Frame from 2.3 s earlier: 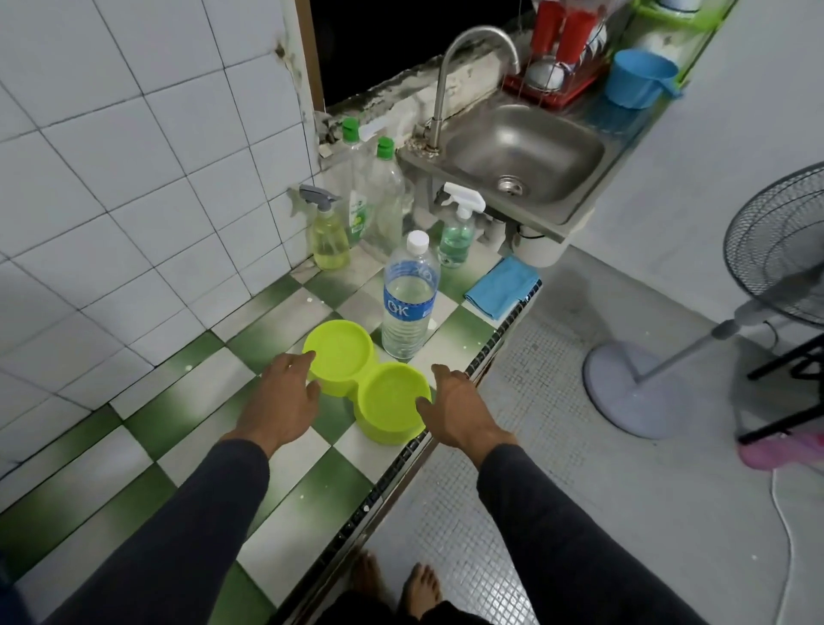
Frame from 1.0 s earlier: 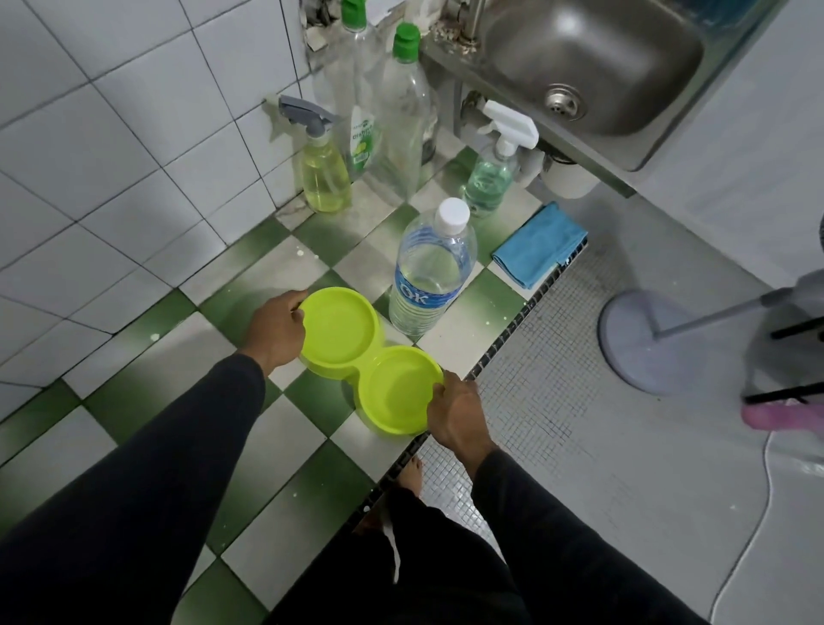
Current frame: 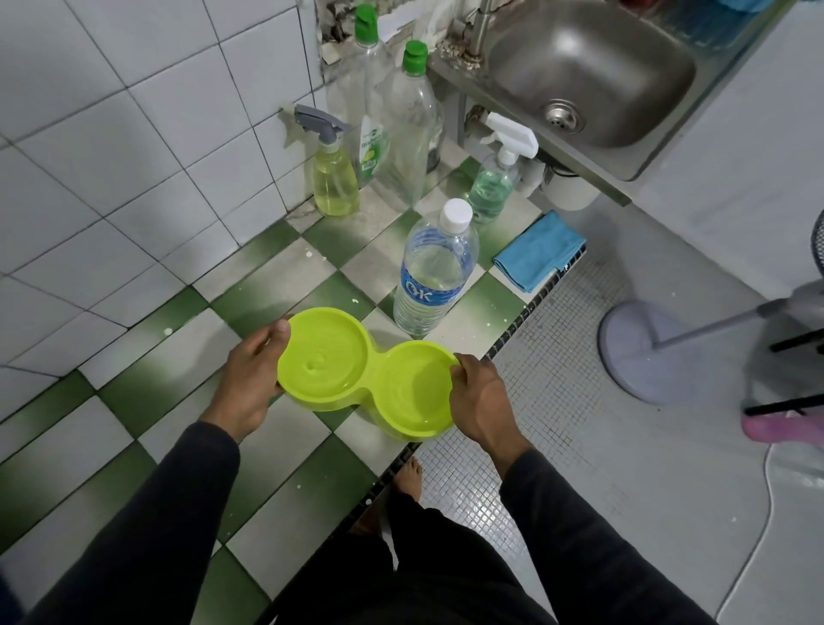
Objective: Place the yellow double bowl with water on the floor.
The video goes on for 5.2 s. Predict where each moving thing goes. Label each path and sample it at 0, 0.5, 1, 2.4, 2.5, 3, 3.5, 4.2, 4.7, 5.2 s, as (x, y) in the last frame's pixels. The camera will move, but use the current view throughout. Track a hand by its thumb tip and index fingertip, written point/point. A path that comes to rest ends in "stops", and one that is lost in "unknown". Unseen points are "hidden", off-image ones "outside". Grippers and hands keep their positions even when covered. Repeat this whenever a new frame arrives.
yellow-green double pet bowl: (371, 374) (358, 369) (309, 356) outside outside hidden hidden hidden hidden hidden
left hand: (287, 320)/(298, 318) (245, 340)/(259, 337) (158, 344)/(177, 336) outside outside unknown
right hand: (457, 365)/(452, 360) (455, 339)/(450, 326) (422, 304)/(411, 292) outside outside unknown

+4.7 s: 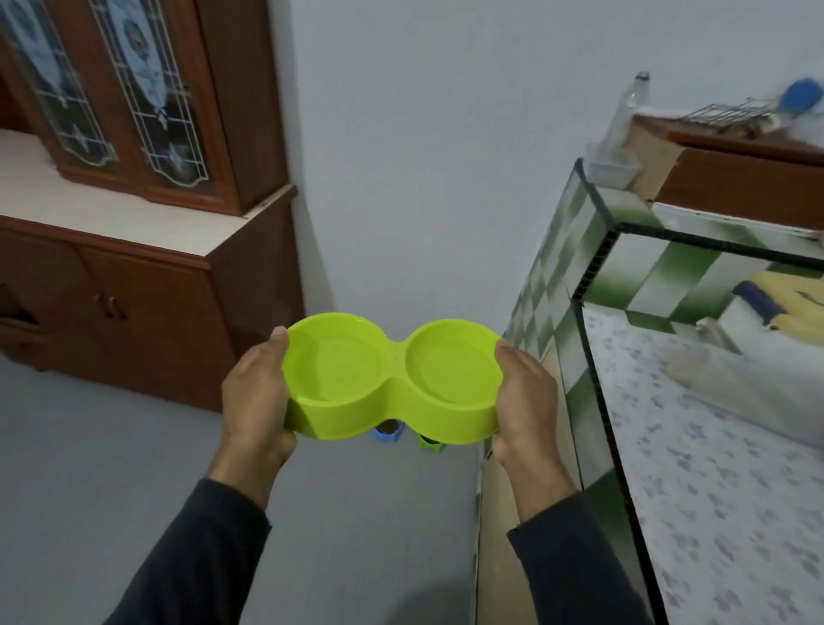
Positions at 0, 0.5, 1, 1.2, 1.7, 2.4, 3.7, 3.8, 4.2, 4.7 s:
yellow-green double pet bowl: (394, 376) (368, 291) (349, 241) (349, 233) (358, 217) (352, 242) (342, 360) (342, 364) (342, 375) (342, 383)
left hand: (283, 326)/(298, 338) (283, 268)/(295, 276) (283, 232)/(292, 237) (289, 231)/(298, 230) (303, 226)/(312, 227) (305, 258)/(311, 263) (311, 377)/(316, 375) (311, 380)/(316, 378) (316, 393)/(319, 390) (322, 408)/(321, 408)
right hand: (499, 343)/(484, 346) (446, 277)/(437, 277) (413, 243)/(406, 241) (407, 237)/(400, 235) (400, 220)/(395, 217) (381, 244)/(377, 245) (357, 351)/(353, 351) (356, 355)/(353, 356) (352, 365)/(349, 365) (349, 370)/(348, 371)

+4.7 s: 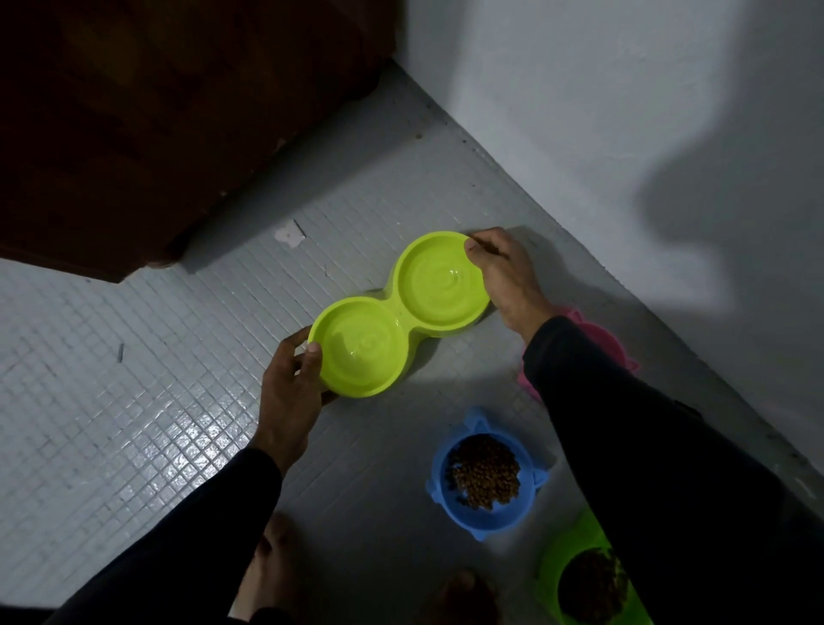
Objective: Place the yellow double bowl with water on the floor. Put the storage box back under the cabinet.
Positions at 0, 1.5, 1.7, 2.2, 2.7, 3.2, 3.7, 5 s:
left hand: (311, 341)/(318, 330) (329, 340)/(316, 338) (337, 352)/(311, 335) (345, 385)/(330, 345) outside/(233, 492) unknown
right hand: (464, 245)/(462, 242) (464, 260)/(469, 250) (476, 277)/(481, 288) (507, 377)/(516, 375) unknown

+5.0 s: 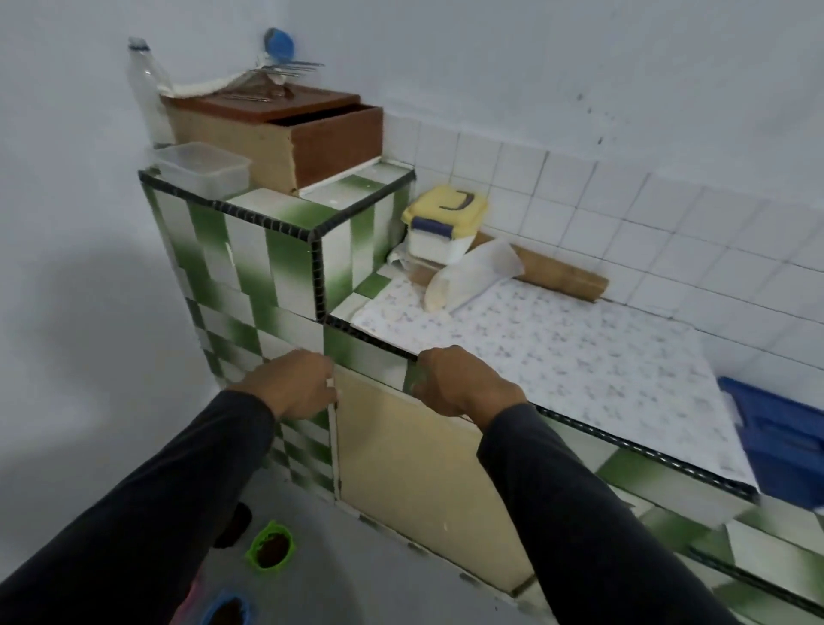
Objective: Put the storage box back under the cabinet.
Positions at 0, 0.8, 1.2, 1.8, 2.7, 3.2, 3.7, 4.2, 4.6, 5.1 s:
left hand: (338, 390)/(333, 381) (718, 520)/(692, 488) outside outside/(820, 474) (797, 427)/(765, 399) (770, 419)/(740, 392) (766, 417)/(737, 387) (768, 417)/(746, 383) (764, 415)/(743, 382) (769, 422)/(748, 386)
right hand: (418, 384)/(425, 371) outside outside outside outside outside (820, 437)/outside (818, 437)/outside (819, 436)/outside outside

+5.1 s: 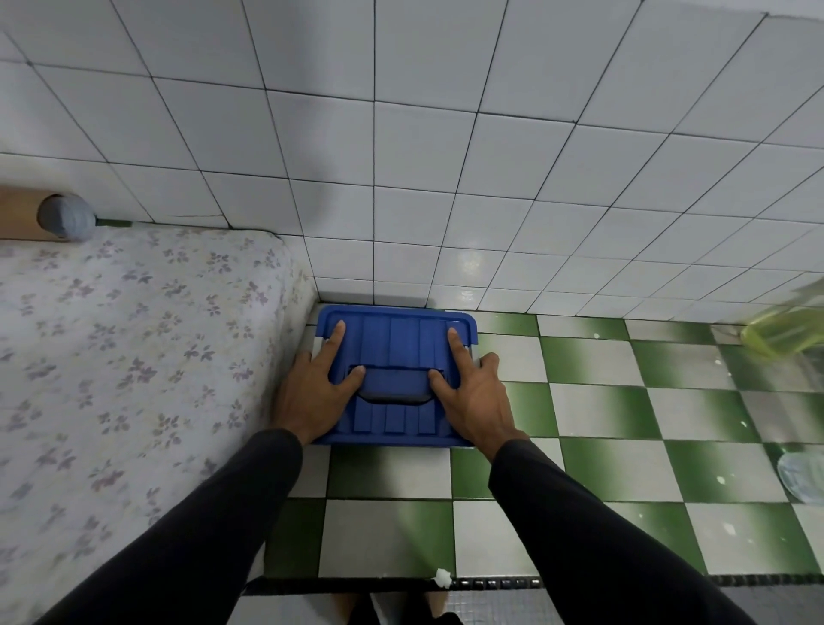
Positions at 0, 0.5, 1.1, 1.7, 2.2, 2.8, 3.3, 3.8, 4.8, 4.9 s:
blue plastic storage box: (394, 376) (389, 415) (419, 538) outside outside outside outside (396, 591) (393, 521) (393, 515)
left hand: (361, 365)/(337, 317) (351, 404)/(324, 349) (371, 544)/(330, 479) outside outside outside outside/(355, 591) (376, 581)/(361, 551) (374, 517)/(359, 493) (374, 511)/(359, 489)
right hand: (431, 370)/(456, 325) (432, 412)/(463, 363) (472, 543)/(503, 474) outside outside outside outside/(444, 587) (416, 581)/(433, 549) (410, 515)/(429, 489) (411, 509)/(429, 483)

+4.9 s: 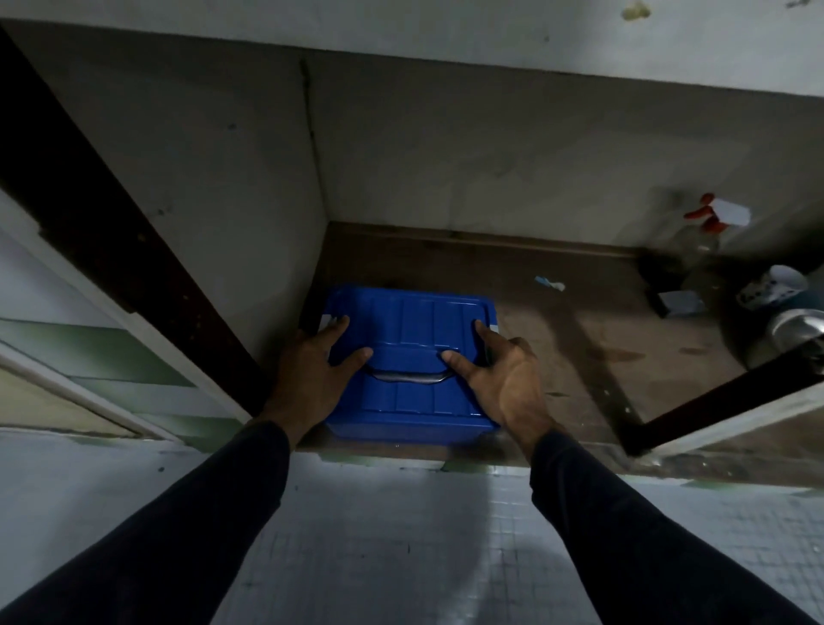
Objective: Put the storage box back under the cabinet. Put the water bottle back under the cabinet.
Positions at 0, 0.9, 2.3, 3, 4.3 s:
blue plastic storage box: (408, 363) (408, 338) hidden hidden hidden
left hand: (369, 350)/(341, 315) (370, 327)/(346, 295) unknown
right hand: (447, 350)/(483, 318) (447, 328)/(478, 302) unknown

